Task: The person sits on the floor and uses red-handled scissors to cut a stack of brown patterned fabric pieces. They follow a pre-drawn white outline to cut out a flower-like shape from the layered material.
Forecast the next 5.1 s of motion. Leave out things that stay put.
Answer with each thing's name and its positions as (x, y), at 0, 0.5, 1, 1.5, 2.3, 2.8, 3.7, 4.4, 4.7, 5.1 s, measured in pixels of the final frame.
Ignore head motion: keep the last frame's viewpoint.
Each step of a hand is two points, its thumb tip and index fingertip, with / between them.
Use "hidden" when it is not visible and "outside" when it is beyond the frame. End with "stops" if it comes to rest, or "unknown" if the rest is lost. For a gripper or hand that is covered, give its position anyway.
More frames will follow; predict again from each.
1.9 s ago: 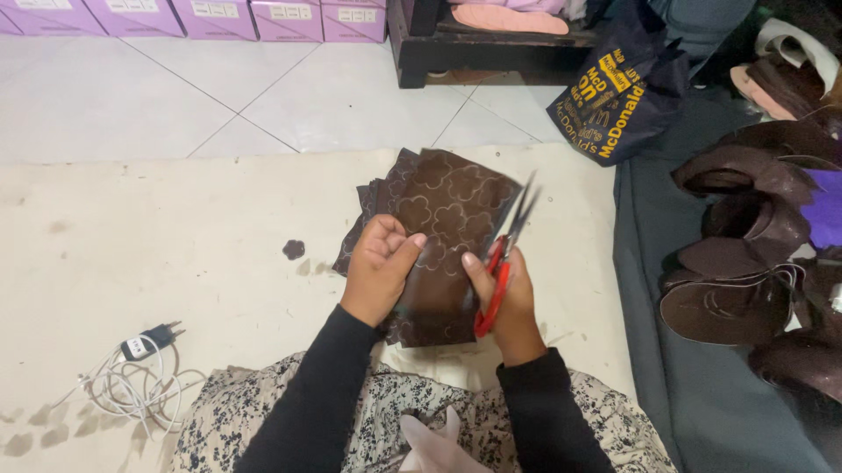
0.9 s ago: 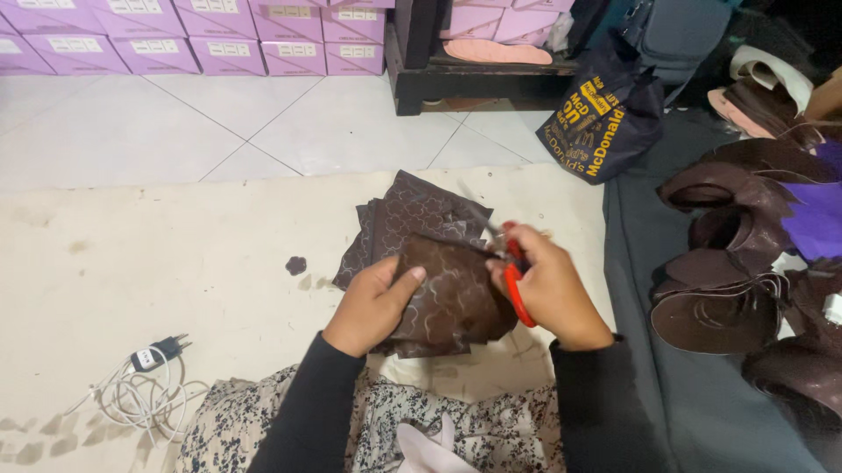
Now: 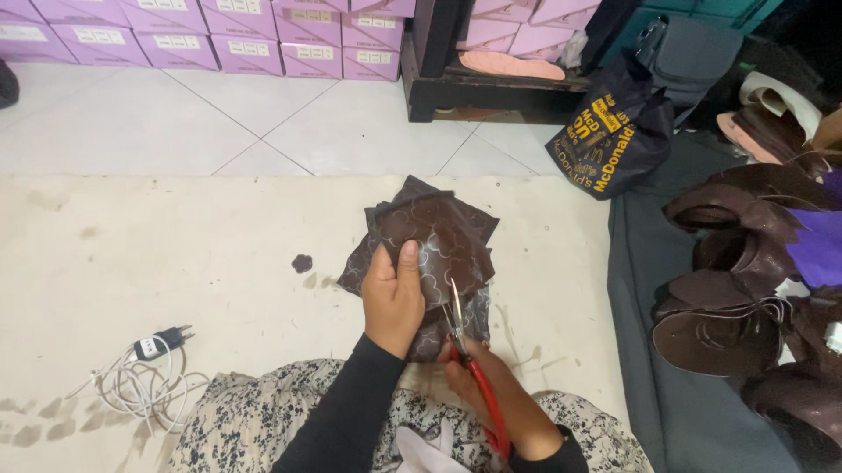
red-handled scissors: (463, 352) (468, 345) (467, 345) (464, 346) (468, 343) (473, 340) (467, 347) (467, 343) (464, 340) (466, 334)
brown fabric sheet with flower outlines: (434, 252) (434, 251) (430, 248) (429, 249) (443, 254) (469, 267) (467, 275) (465, 283) stops
left hand: (411, 246)/(419, 246) (419, 251)/(426, 241) (415, 252)/(419, 234) (416, 259)/(422, 249) (428, 267)/(432, 253) (443, 274)/(449, 259) (430, 269)/(445, 259) (439, 274)/(451, 273) (437, 276)/(450, 272) (444, 283)/(456, 278)
right hand: (447, 367)/(444, 367) (450, 355)/(449, 364) (447, 355)/(453, 370) (446, 352)/(450, 372) (450, 346)/(460, 375) (459, 335)/(462, 368) (450, 347)/(457, 374) (453, 342)/(464, 378) (450, 339)/(462, 377) (453, 330)/(464, 369)

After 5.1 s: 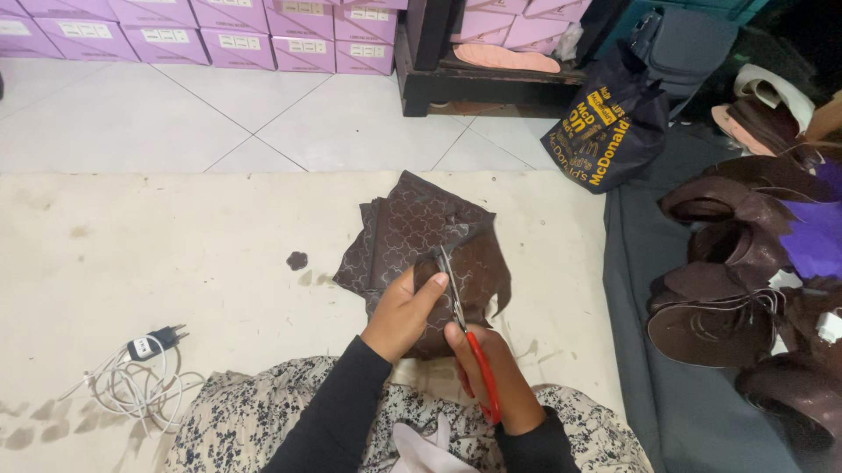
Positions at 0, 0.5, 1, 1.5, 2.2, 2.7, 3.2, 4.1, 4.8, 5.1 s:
red-handled scissors: (464, 328) (463, 329) (463, 330) (462, 320) (456, 321) (449, 319) (463, 305) (496, 325) (462, 354) (461, 355)
brown fabric sheet with flower outlines: (464, 282) (463, 283) (461, 282) (448, 290) (460, 293) (463, 292) (479, 303) (457, 335) (436, 254) (410, 247)
brown flower-outlined fabric strip: hidden hidden hidden hidden hidden hidden (420, 301) (399, 311) (424, 339) (424, 339)
left hand: (442, 277)/(453, 273) (436, 271)/(444, 270) (434, 270)/(441, 273) (433, 276)/(439, 269) (433, 277)/(440, 279) (428, 276)/(435, 279) (423, 270)/(432, 272) (436, 329)/(415, 314) (413, 254)/(415, 239) (394, 251)/(398, 244)
right hand: (451, 325)/(463, 365) (449, 331)/(461, 369) (448, 328)/(461, 367) (450, 317)/(459, 357) (444, 320)/(446, 355) (440, 317)/(439, 353) (453, 301)/(447, 333) (484, 320)/(482, 347) (451, 367)/(447, 380) (449, 365)/(445, 379)

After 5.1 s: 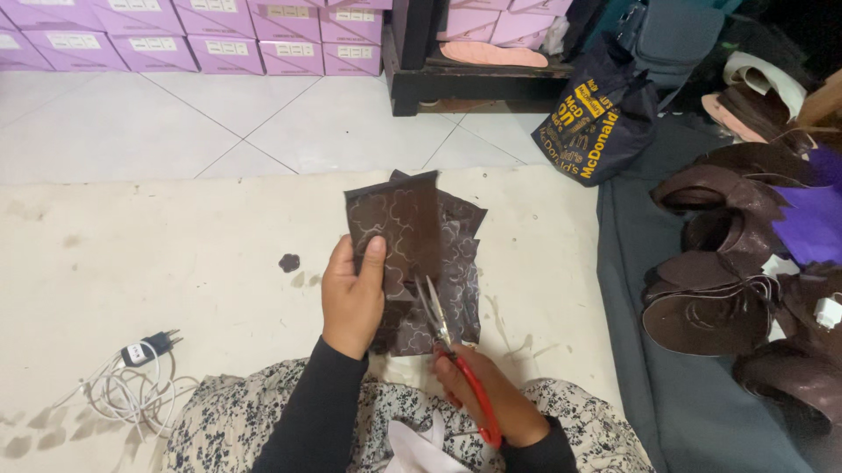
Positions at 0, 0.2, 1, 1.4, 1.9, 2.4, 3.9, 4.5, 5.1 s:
brown fabric sheet with flower outlines: (395, 239) (408, 242) (407, 252) (429, 272) (428, 264) (425, 268) (418, 278) (422, 279) (435, 280)
left hand: (378, 243)/(384, 237) (375, 245)/(385, 230) (374, 258)/(386, 239) (405, 269)/(404, 249) (415, 284)/(405, 256) (411, 275)/(409, 257) (398, 277)/(396, 251) (400, 277)/(391, 247) (410, 281)/(405, 251)
right hand: (439, 359)/(436, 375) (434, 357)/(433, 374) (435, 354)/(428, 367) (429, 360)/(427, 366) (447, 342)/(435, 352) (448, 343)/(439, 350) (426, 359)/(423, 367) (425, 355)/(426, 371) (429, 359)/(428, 361)

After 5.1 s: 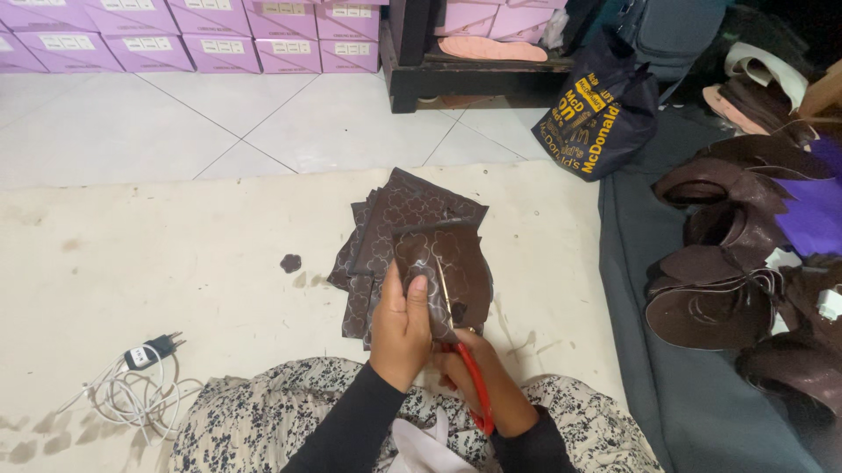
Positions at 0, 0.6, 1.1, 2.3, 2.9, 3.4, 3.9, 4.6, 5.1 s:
red-handled scissors: (457, 339) (456, 336) (459, 337) (451, 338) (439, 345) stops
brown fabric sheet with flower outlines: (443, 279) (441, 277) (446, 283) (432, 280) (430, 286) (423, 283) (422, 282) (431, 289) (422, 293)
left hand: (418, 280)/(412, 250) (418, 278)/(410, 246) (423, 281)/(414, 249) (416, 285)/(411, 256) (394, 267)/(395, 271) (389, 271)/(391, 269) (390, 269)/(390, 271) (401, 271)/(398, 276) (402, 272)/(399, 278)

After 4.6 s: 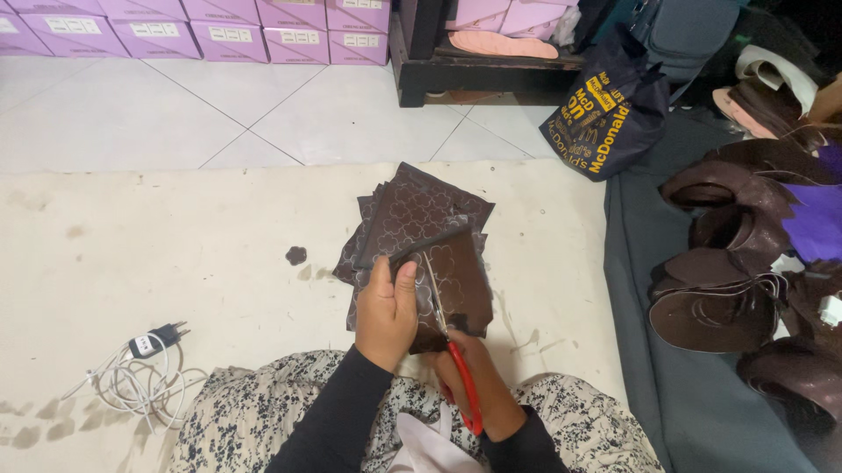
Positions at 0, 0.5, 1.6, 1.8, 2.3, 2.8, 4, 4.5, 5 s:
red-handled scissors: (449, 339) (446, 338) (448, 333) (448, 333) (448, 330) (449, 331) (445, 331) (440, 313) (479, 317)
brown fabric sheet with flower outlines: (441, 285) (432, 289) (446, 290) (446, 290) (442, 293) (444, 292) (450, 296) (453, 303) (409, 281)
brown flower-outlined fabric strip: hidden hidden hidden hidden hidden hidden hidden (402, 302) (354, 292)
left hand: (411, 266)/(407, 271) (412, 267)/(408, 273) (417, 271)/(413, 279) (418, 271)/(413, 279) (427, 281)/(428, 264) (426, 282)/(429, 275) (423, 290)/(424, 293) (419, 286)/(424, 284) (355, 256)/(346, 259)
right hand: (439, 356)/(436, 366) (442, 357)/(432, 367) (440, 348)/(440, 364) (441, 351)/(441, 370) (443, 345)/(438, 362) (442, 347)/(441, 363) (441, 347)/(440, 365) (435, 327)/(432, 355) (464, 328)/(465, 335)

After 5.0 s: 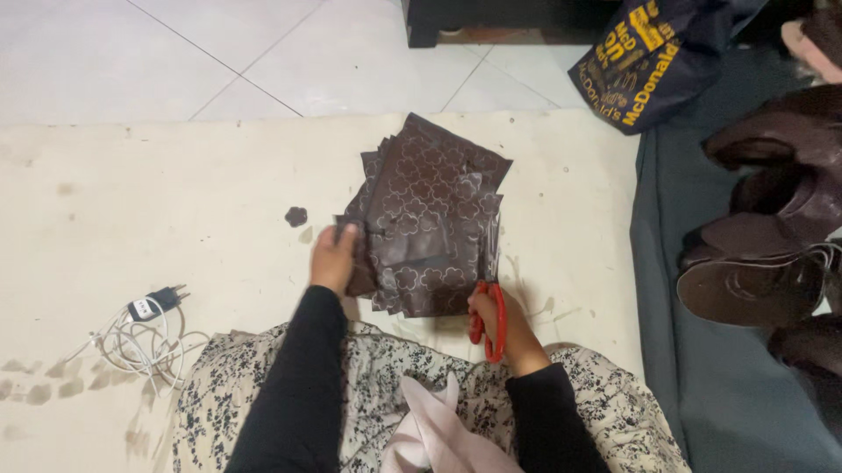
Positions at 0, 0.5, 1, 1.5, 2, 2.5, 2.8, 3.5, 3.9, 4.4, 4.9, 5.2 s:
red-handled scissors: (491, 286) (478, 285) (474, 288) (527, 248) (543, 254) (524, 268) (545, 253) (498, 280) (491, 288) (486, 290) (457, 293) (457, 292)
brown fabric sheet with flower outlines: (416, 244) (416, 243) (416, 239) (446, 288) (432, 242) (433, 253) (437, 249) (407, 219) (405, 214) (401, 214) (408, 224) (411, 224)
left hand: (356, 217)/(347, 220) (401, 242)/(375, 235) (417, 252)/(403, 244) (401, 260)/(428, 256) (404, 226)/(424, 214) (406, 238)/(425, 226) (424, 256)/(432, 235) (400, 236)/(402, 223) (408, 241)/(406, 230) (414, 245)/(414, 234) (431, 249)/(427, 251) (432, 251)/(427, 250)
right hand: (473, 298)/(474, 305) (461, 299)/(465, 310) (452, 295)/(452, 302) (488, 270)/(499, 261) (495, 265)/(506, 260) (485, 287)/(494, 280) (501, 266)/(516, 261) (464, 288)/(466, 290) (451, 288)/(453, 283) (451, 289)/(457, 287) (444, 314)/(433, 304) (440, 309)/(434, 303)

